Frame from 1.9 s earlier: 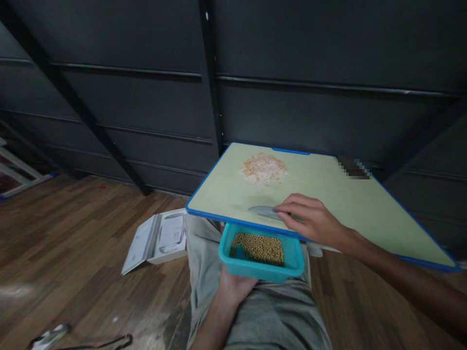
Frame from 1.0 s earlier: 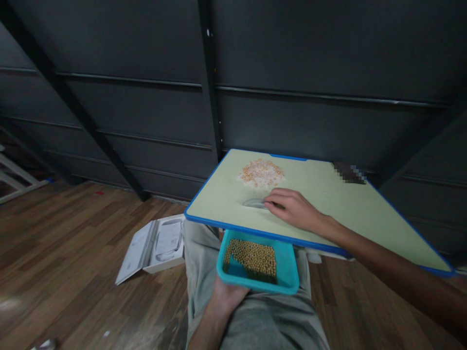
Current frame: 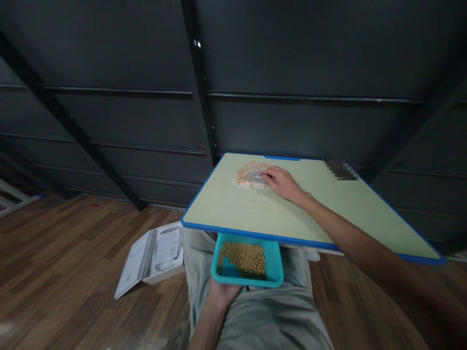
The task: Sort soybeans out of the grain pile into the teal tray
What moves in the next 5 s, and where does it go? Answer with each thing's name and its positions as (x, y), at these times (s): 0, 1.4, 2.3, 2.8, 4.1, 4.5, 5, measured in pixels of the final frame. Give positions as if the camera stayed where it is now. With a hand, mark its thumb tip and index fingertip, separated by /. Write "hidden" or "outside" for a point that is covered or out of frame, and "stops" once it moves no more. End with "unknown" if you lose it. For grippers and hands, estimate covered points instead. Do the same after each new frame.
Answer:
clear plastic protractor: (255, 178) (250, 183) (249, 186) (248, 189) (242, 220) (243, 198) (269, 179)
right hand: (262, 176)/(260, 179) (257, 181)/(255, 186) (255, 184)/(255, 189) (253, 186)/(253, 191) (248, 220)/(250, 221) (249, 198)/(251, 201) (278, 177)/(275, 178)

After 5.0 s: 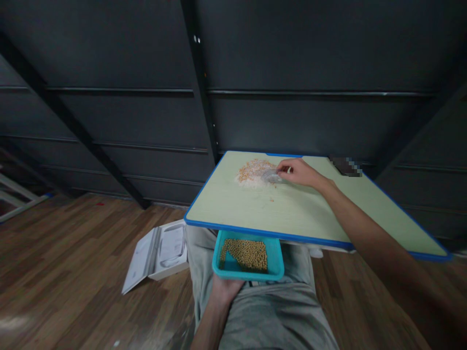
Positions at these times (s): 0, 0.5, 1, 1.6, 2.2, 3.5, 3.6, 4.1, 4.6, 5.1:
clear plastic protractor: (271, 176) (271, 171) (266, 173) (267, 175) (266, 178) (267, 181) (267, 181) (268, 182) (268, 184) (269, 185)

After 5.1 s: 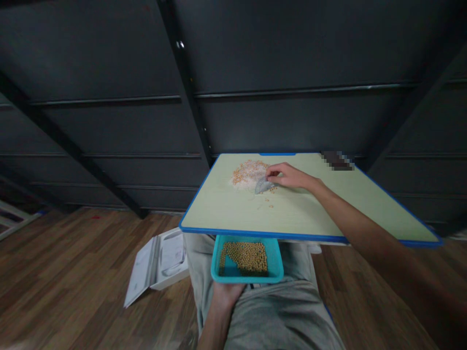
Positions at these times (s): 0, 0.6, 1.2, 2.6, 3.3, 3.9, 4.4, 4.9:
teal plastic tray: (247, 259) (247, 259) (247, 258) (265, 264) (265, 261) (227, 259) (226, 259) (247, 262)
clear plastic protractor: (264, 186) (265, 187) (265, 189) (269, 195) (266, 220) (225, 199) (253, 189) (253, 204)
left hand: (230, 253)/(236, 243) (229, 253)/(234, 245) (230, 253)/(235, 245) (248, 252)/(257, 244) (248, 249)/(255, 241) (210, 256)/(221, 247) (208, 257)/(219, 245) (227, 258)/(239, 253)
right hand: (268, 180)/(268, 183) (268, 183)/(268, 185) (269, 186)/(268, 187) (273, 193)/(271, 193) (269, 220)/(268, 213) (226, 198)/(224, 199) (255, 185)/(251, 185) (257, 199)/(254, 199)

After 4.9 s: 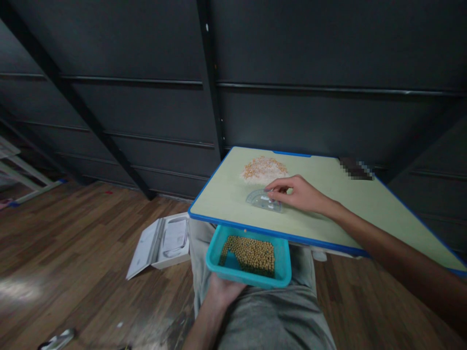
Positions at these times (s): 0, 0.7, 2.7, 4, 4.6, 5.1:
clear plastic protractor: (264, 200) (265, 224) (266, 170) (263, 175) stops
right hand: (268, 196)/(265, 195) (276, 237)/(268, 232) (273, 171)/(265, 173) (270, 172)/(260, 171) stops

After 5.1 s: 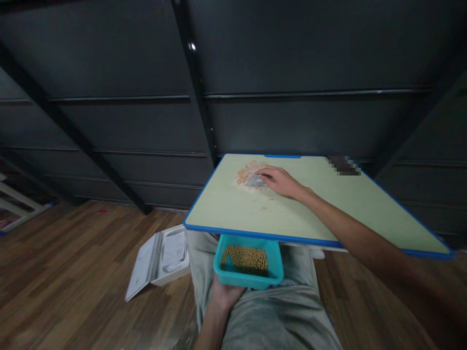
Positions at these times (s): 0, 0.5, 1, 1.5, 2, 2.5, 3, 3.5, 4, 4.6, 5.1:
clear plastic protractor: (256, 181) (255, 185) (252, 187) (251, 188) (249, 190) (246, 194) (244, 197) (244, 198) (241, 206) (237, 222) (247, 214)
left hand: (231, 257)/(239, 249) (231, 257)/(240, 247) (232, 258)/(239, 247) (232, 256)/(241, 250) (232, 256)/(241, 249) (232, 256)/(240, 250) (233, 255)/(241, 249) (232, 256)/(242, 247) (227, 255)/(238, 246) (225, 251)/(239, 244) (224, 252)/(237, 245)
right hand: (262, 178)/(253, 176) (259, 180)/(249, 179) (256, 183)/(245, 182) (256, 185)/(245, 183) (254, 187)/(243, 185) (251, 190)/(242, 188) (250, 192)/(240, 190) (250, 195)/(243, 192) (244, 202)/(236, 199) (238, 221)/(230, 217) (248, 213)/(244, 210)

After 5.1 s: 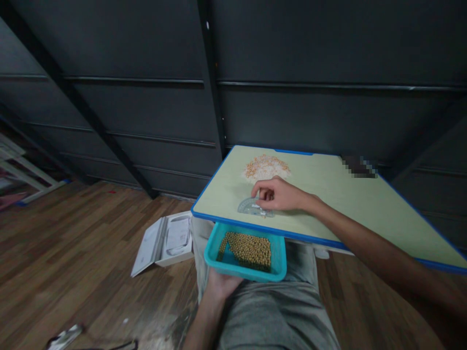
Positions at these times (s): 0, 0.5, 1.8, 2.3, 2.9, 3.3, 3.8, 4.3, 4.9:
clear plastic protractor: (255, 207) (254, 198) (268, 172) (268, 175) (264, 178) (260, 184) (264, 208) (261, 200) (295, 174)
right hand: (256, 206)/(252, 203) (259, 196)/(254, 194) (273, 169)/(268, 168) (272, 171)/(267, 170) (269, 174)/(264, 173) (265, 180)/(259, 179) (263, 206)/(262, 202) (263, 195)/(263, 193) (299, 169)/(296, 170)

